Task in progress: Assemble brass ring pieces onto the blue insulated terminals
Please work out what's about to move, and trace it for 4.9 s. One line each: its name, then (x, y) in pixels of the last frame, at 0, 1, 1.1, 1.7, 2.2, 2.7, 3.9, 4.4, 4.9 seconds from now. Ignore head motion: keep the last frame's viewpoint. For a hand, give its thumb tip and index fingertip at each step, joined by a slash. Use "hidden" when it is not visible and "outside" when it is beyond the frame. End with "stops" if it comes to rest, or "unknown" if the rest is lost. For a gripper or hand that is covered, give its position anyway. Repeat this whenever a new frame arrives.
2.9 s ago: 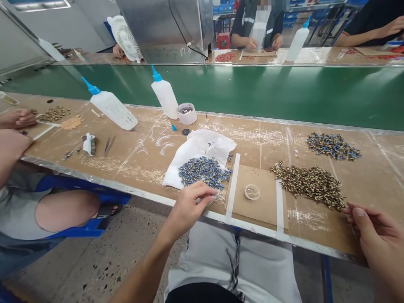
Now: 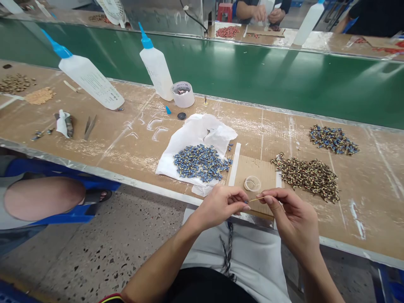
small brass ring piece: hidden hidden hidden hidden hidden (293, 198) (252, 205) stops
right hand: (266, 198)/(263, 196) (261, 204)/(258, 205) (265, 200)/(263, 199) (297, 189)/(294, 185) (295, 188)/(291, 186) (297, 202)/(293, 195) (255, 209)/(253, 205) (253, 208)/(253, 206) (251, 211)/(250, 214)

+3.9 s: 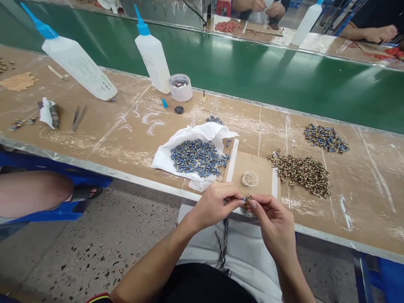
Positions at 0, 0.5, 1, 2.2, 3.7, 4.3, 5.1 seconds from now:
blue insulated terminal: (244, 200) (244, 199) (243, 202) (246, 201) (244, 205) (245, 203) (262, 220)
small brass ring piece: (249, 199) (248, 198) (248, 201) (250, 200) (248, 203) (247, 203) (267, 225)
left hand: (245, 201)/(244, 204) (244, 200)/(244, 204) (242, 201)/(244, 206) (246, 201)/(245, 206) (239, 204)/(242, 211) (243, 203)/(243, 210) (266, 217)/(251, 236)
right hand: (252, 203)/(250, 200) (250, 203)/(250, 201) (248, 205)/(247, 209) (252, 204)/(251, 204) (252, 205)/(254, 216) (250, 205)/(251, 212) (264, 221)/(261, 219)

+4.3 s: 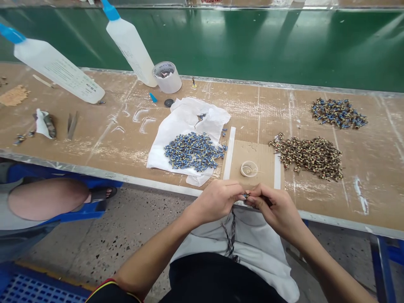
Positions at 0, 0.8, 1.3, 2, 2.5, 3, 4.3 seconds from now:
blue insulated terminal: (244, 195) (260, 214) (262, 214) (348, 115) hidden hidden hidden
small brass ring piece: (247, 194) (266, 218) (266, 213) (351, 114) hidden hidden hidden
blue insulated terminal: hidden hidden hidden hidden (187, 150) (208, 164) (222, 185)
left hand: (242, 195)/(242, 202) (263, 211)/(248, 231) (266, 209)/(263, 242) (195, 153)/(194, 156) (188, 151)/(187, 151) (210, 168)/(212, 159) (221, 185)/(225, 187)
right hand: (250, 197)/(251, 204) (263, 213)/(259, 213) (266, 218)/(267, 222) (350, 114)/(351, 112) unknown

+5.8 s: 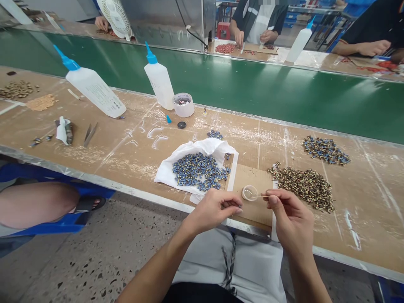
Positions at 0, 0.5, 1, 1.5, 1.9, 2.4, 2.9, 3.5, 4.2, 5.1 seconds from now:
thin wooden glue pick: (259, 196) (248, 206) (245, 208) (246, 207) (243, 204) (249, 201) hidden hidden hidden hidden
small brass ring piece: hidden hidden hidden hidden hidden hidden hidden (292, 198) (278, 219) (248, 208)
right hand: (270, 197)/(267, 195) (258, 208)/(254, 205) (253, 209)/(248, 209) (254, 209)/(248, 209) (251, 207)/(244, 208) (260, 202)/(256, 201) (286, 198)/(283, 190) (297, 200)/(293, 200) (286, 224)/(282, 219) (252, 213)/(250, 212)

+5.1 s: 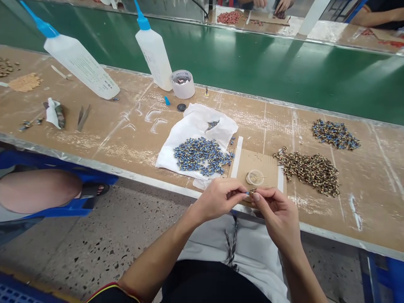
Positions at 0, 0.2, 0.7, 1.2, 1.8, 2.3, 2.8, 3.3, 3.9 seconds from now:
blue insulated terminal: (247, 194) (248, 194) (243, 199) (239, 200) (261, 222) (287, 285) (289, 296) (268, 245) (260, 213)
small brass ring piece: (252, 192) (252, 192) (247, 198) (242, 200) (268, 220) (295, 284) (295, 297) (272, 246) (266, 214)
left hand: (247, 195)/(247, 198) (248, 196)/(247, 198) (245, 198)/(239, 204) (239, 198)/(234, 205) (260, 227)/(257, 227) (294, 302)/(275, 299) outside (254, 249)/(255, 265) (259, 217)/(261, 237)
right hand: (256, 196)/(254, 195) (254, 197)/(252, 197) (249, 203)/(250, 209) (246, 200)/(250, 212) (270, 225)/(272, 229) (301, 293)/(294, 288) (301, 302)/outside (278, 253)/(281, 268) (271, 214)/(263, 222)

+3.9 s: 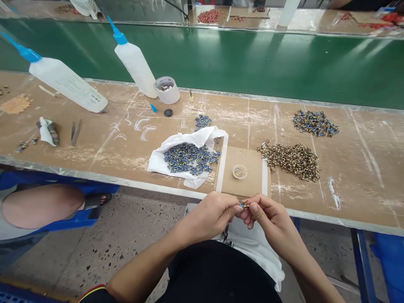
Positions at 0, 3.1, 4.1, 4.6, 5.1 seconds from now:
blue insulated terminal: hidden (192, 154) (198, 171) (215, 185) (222, 189)
left hand: (240, 208)/(242, 225) (193, 156)/(195, 156) (196, 165)/(199, 178) (216, 188)/(224, 186) (222, 189)/(226, 190)
right hand: (250, 204)/(245, 212) (224, 197)/(222, 192) (204, 174)/(196, 174) (221, 186)/(219, 192) (249, 182)/(247, 173)

